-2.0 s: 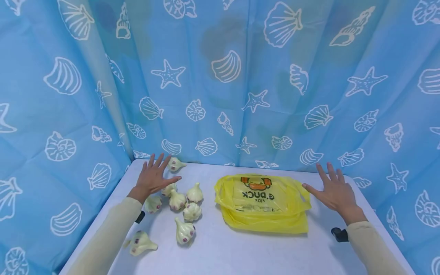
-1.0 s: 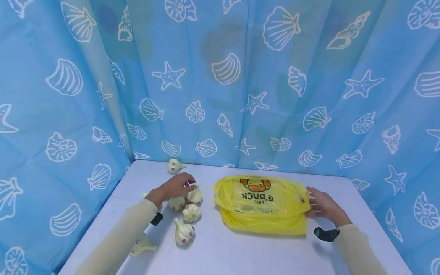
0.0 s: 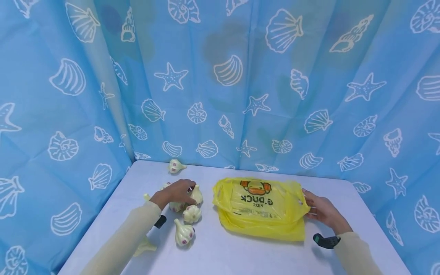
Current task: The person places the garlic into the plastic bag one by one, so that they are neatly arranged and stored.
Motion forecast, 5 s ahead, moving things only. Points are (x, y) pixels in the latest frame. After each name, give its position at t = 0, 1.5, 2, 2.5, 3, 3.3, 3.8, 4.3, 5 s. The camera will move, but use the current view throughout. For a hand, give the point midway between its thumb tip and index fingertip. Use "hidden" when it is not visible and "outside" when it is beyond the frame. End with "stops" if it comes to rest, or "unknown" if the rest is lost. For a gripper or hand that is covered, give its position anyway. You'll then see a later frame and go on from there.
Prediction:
white garlic bulb: (196, 196) (196, 195) (196, 195) (196, 195) (196, 194) (196, 194) (196, 194) (197, 188) (227, 180)
left hand: (202, 193) (202, 193) (202, 193) (202, 192) (202, 192) (202, 192) (202, 192) (204, 187) (232, 179)
right hand: (302, 192) (305, 192) (303, 195) (300, 202) stops

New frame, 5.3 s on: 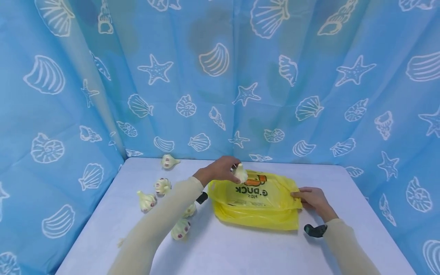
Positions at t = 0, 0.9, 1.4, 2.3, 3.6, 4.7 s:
white garlic bulb: (240, 173) (268, 179) (275, 180) stops
left hand: (244, 174) (273, 177) (279, 178) (279, 180) (278, 179) (275, 174)

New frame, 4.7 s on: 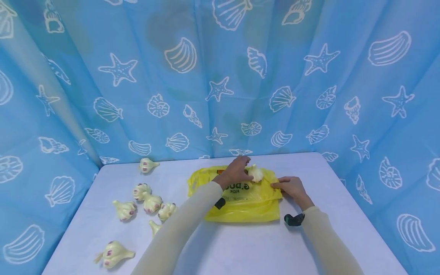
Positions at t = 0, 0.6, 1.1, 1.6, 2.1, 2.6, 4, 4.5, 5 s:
white garlic bulb: (147, 165) (147, 165) (147, 165) (149, 165) (150, 166) (149, 166) (170, 165) (170, 166) (173, 163)
left hand: (254, 167) (223, 159) (184, 158) (163, 160) (158, 162) (156, 165) (176, 164) (176, 166) (180, 163)

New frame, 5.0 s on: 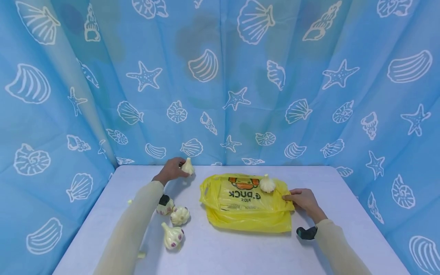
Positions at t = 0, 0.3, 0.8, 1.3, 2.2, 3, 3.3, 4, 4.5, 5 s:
white garlic bulb: (187, 167) (195, 163) (219, 164) (249, 180) (270, 198) stops
left hand: (193, 168) (201, 163) (224, 164) (252, 179) (273, 195) (272, 201) (273, 200) (270, 203) stops
right hand: (287, 194) (287, 194) (287, 194) (287, 194) (287, 194) (287, 194) (288, 192) (292, 184) (286, 189) (287, 186)

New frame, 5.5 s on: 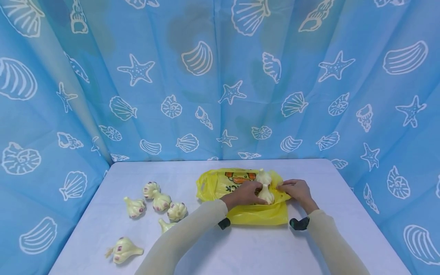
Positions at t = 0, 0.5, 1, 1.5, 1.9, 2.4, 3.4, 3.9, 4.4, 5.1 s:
white garlic bulb: (162, 202) (162, 202) (162, 202) (162, 202) (162, 202) (162, 202) (162, 202) (161, 201) (164, 199) (168, 193)
left hand: (267, 197) (267, 196) (261, 191) (250, 184) (230, 175) (203, 168) (167, 188) (170, 194) (172, 198) (175, 191)

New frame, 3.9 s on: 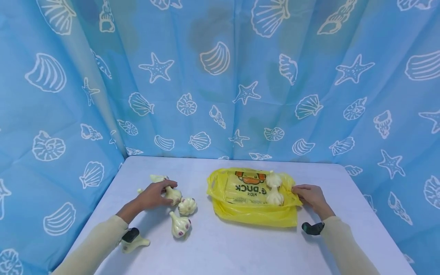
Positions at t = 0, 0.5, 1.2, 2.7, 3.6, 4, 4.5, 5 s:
white garlic bulb: (173, 195) (175, 194) (179, 189) (256, 187) (256, 184) (253, 180) (250, 176) (247, 172)
left hand: (181, 189) (183, 193) (186, 187) (234, 177) (256, 185) (252, 179) (249, 180) (248, 173)

